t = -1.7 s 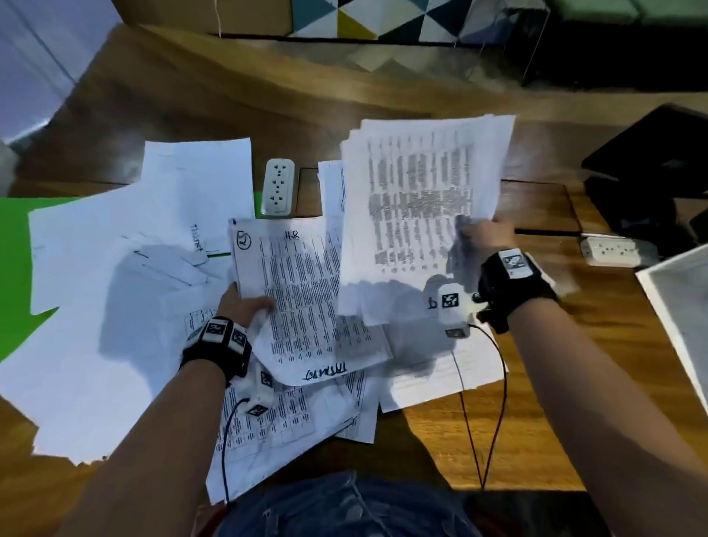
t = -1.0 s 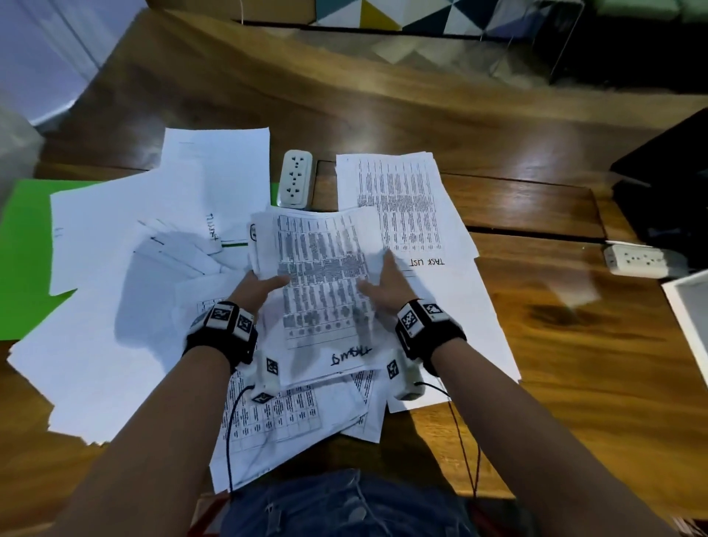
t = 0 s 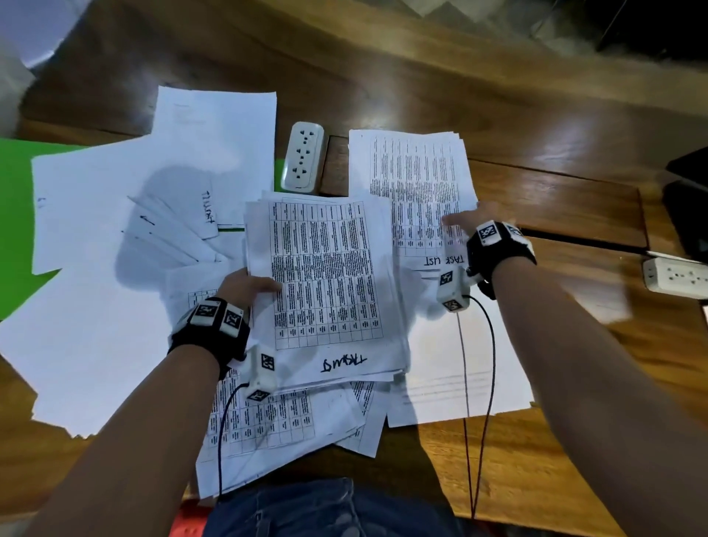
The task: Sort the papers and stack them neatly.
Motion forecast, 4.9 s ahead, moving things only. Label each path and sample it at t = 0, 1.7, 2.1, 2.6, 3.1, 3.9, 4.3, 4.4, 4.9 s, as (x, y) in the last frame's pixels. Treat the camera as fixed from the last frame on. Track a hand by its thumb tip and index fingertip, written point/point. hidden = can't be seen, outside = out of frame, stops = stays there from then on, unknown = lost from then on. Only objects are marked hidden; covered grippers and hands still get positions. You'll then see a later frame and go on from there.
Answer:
printed table sheets with handwritten title: (326, 288) (342, 310) (345, 292) (345, 292) hidden hidden hidden hidden hidden
paper bundle marked TASK LIST: (412, 197) (467, 125) (502, 82) (519, 43) (469, 181) (345, 281) (339, 280) (338, 281) (347, 280)
blank white sheet: hidden (431, 303) (458, 296) (455, 263) (344, 280) hidden hidden hidden hidden
pages of printed text: (459, 354) (459, 354) (459, 354) (459, 354) (459, 354) (459, 354) (461, 321) (445, 323) (449, 317)
left hand: (279, 291)/(275, 285) (344, 242)/(293, 210) (412, 215)/(393, 219) (435, 226)/(444, 222) (300, 266)/(304, 257) (289, 270)/(249, 267) (291, 299)/(263, 270) (279, 314)/(277, 269) (303, 287)/(276, 274)
right hand: (435, 217)/(478, 211) (503, 193)/(504, 194) (516, 175)/(514, 175) (542, 143)/(541, 142) (521, 225)/(517, 211) (385, 287)/(426, 267) (421, 287)/(455, 269) (467, 302)/(511, 296) (467, 325)/(478, 322)

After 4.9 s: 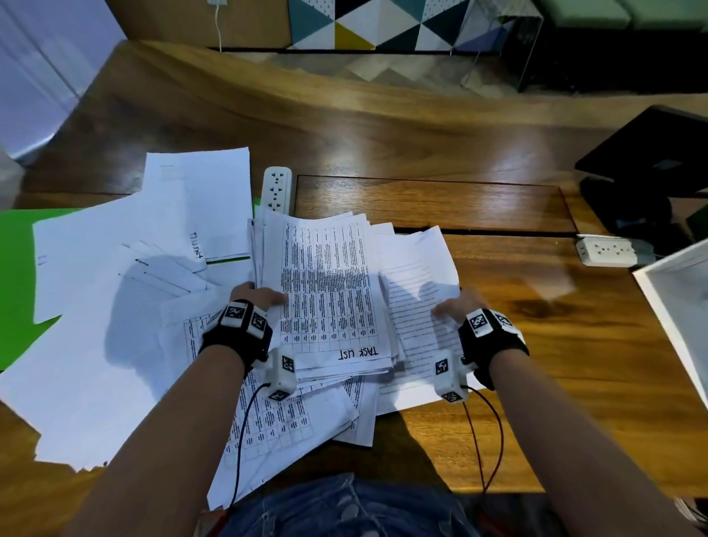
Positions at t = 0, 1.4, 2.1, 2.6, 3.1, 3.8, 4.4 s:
pages of printed text: (420, 310) (349, 322) (340, 309) (326, 318) (322, 319) (325, 317) (323, 323)
left hand: (287, 299)/(262, 294) (264, 289)/(259, 294) (270, 292)/(254, 293) (288, 299)/(254, 300) (280, 312)/(259, 311) (283, 326)/(274, 317) (260, 309)/(248, 310)
right hand: (436, 314)/(447, 312) (416, 303)/(421, 290) (420, 299)/(415, 286) (363, 304)/(400, 281) (406, 297)/(426, 287) (403, 304)/(403, 302) (503, 193)/(499, 193)

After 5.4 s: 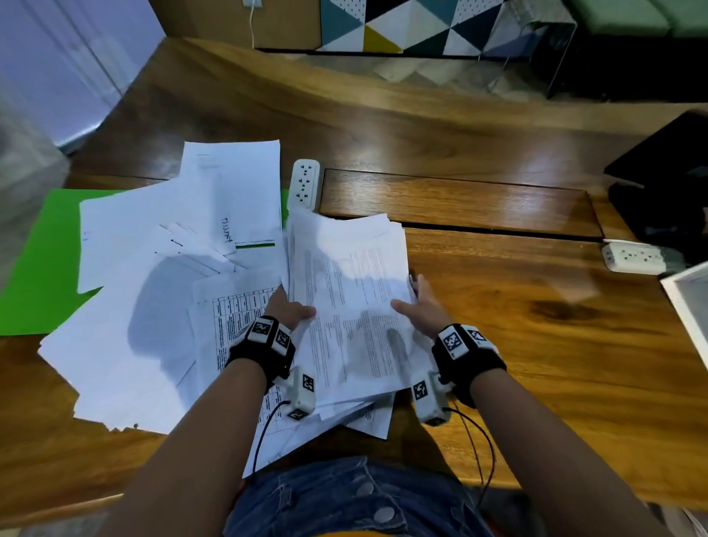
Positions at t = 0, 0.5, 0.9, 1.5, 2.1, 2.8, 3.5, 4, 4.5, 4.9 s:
paper bundle with faint print: (352, 310) (391, 312) (445, 321) (439, 327) (448, 319) (465, 315) (459, 319) (452, 319) (426, 315) (424, 360)
stack of printed table sheets: (238, 327) (238, 327) (238, 327) (270, 377) (299, 345) (363, 327) (368, 321) (353, 289) (405, 139) (421, 232)
left hand: (314, 311)/(289, 294) (347, 309)/(330, 286) (245, 367)/(219, 343) (250, 372)/(228, 350) (259, 309)/(251, 305) (349, 293)/(324, 265) (355, 291)/(328, 276) (307, 233)/(303, 232) (361, 72)/(345, 50) (376, 188)/(366, 183)
right hand: (390, 301)/(418, 274) (444, 315)/(442, 299) (496, 326)/(501, 316) (493, 331)/(500, 318) (504, 327)/(507, 313) (518, 308)/(516, 295) (513, 310)/(505, 302) (503, 318)/(506, 313) (482, 312)/(481, 308) (525, 274)/(483, 295)

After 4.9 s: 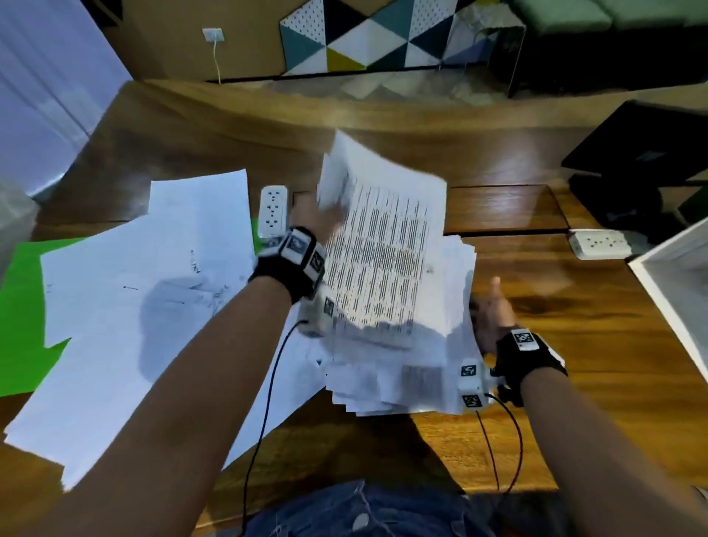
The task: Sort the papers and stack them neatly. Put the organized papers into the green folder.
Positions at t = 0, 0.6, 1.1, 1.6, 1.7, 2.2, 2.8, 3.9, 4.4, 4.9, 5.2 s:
stack of printed table sheets: (378, 249) (398, 311) (392, 295) (406, 199) (403, 215) (383, 222) (371, 237) (383, 252) (377, 261) (366, 270) (371, 268)
left hand: (337, 208)/(328, 204) (351, 265)/(309, 263) (358, 271)/(330, 275) (349, 222)/(335, 211) (354, 225)/(325, 208) (346, 252)/(310, 238) (345, 260)/(323, 244) (335, 265)/(313, 248) (332, 278)/(318, 255) (326, 271)/(317, 255) (328, 254)/(319, 250)
right hand: (494, 274)/(459, 299) (421, 285)/(431, 295) (428, 297)/(431, 278) (436, 228)/(441, 213) (434, 233)/(444, 212) (435, 179)/(470, 162) (353, 222)/(355, 154) (438, 262)/(452, 241) (380, 262)/(372, 195) (344, 232)/(343, 230) (344, 198)/(344, 190)

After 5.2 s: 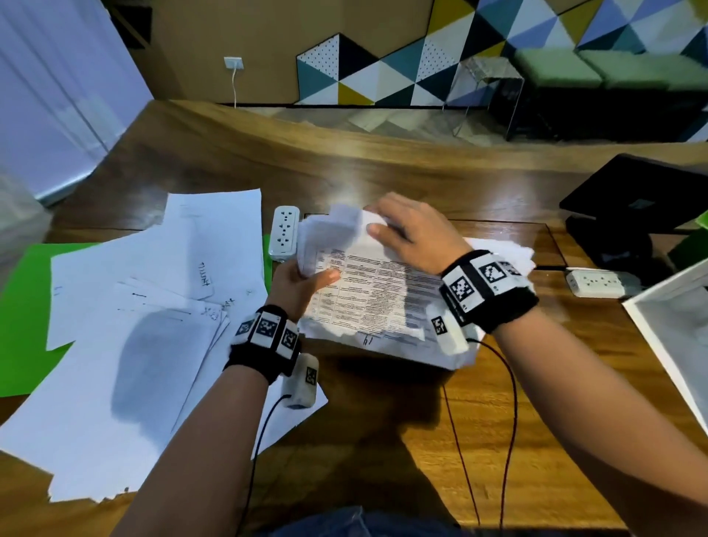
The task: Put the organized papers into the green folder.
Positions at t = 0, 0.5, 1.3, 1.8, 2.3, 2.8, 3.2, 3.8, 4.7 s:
stack of printed table sheets: (387, 290) (379, 242) (373, 270) (369, 274) (380, 274) (378, 302) (378, 322) stops
pile of face-down white sheets: (127, 387) (127, 387) (127, 387) (127, 387) (127, 387) (127, 387) (127, 387) outside outside
left hand: (343, 275)/(333, 271) (345, 209)/(336, 195) (344, 254)/(329, 232) (351, 267)/(336, 231) (352, 295)/(329, 275) (351, 309)/(315, 298) (299, 329)/(282, 322) (101, 361)/(39, 358) (151, 354)/(122, 363)
right hand: (366, 224)/(364, 216) (421, 230)/(419, 208) (461, 251)/(462, 250) (431, 238)/(442, 218) (417, 295)/(428, 266) (427, 303)/(427, 303) (411, 325)/(435, 302) (224, 367)/(223, 364) (273, 312)/(286, 306)

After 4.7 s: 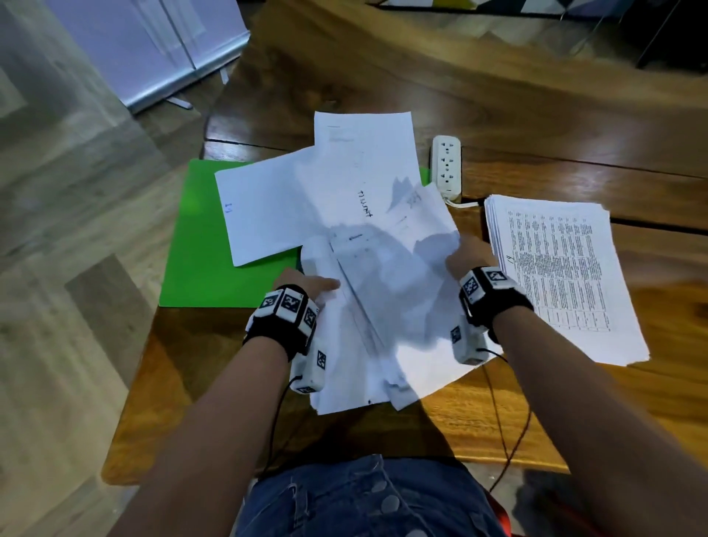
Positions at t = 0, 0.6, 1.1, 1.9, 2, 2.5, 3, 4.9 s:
pile of face-down white sheets: (387, 299) (384, 316) (411, 317) (414, 313) (409, 312) (405, 304) (408, 314) (404, 387)
white sheet with blue mark: (282, 205) (282, 205) (282, 205) (282, 205) (282, 205) (274, 207) (374, 104) (393, 310)
white letterhead sheets: (367, 164) (367, 164) (367, 164) (367, 164) (367, 164) (367, 164) (367, 164) (385, 157)
plain white sheet: hidden (319, 319) (368, 153) hidden hidden hidden hidden hidden
left hand: (338, 283)/(300, 287) (297, 283)/(294, 277) (318, 115)/(327, 87) (362, 258)/(352, 261) (337, 247)/(322, 237) (306, 250)/(311, 229) (341, 145)/(343, 122) (356, 209)/(354, 210)
right hand: (454, 255)/(458, 249) (449, 289)/(447, 291) (472, 289)/(467, 291) (454, 296)/(452, 290) (458, 300)/(451, 290) (460, 302)/(450, 289) (456, 279)/(456, 283) (448, 300)/(462, 282)

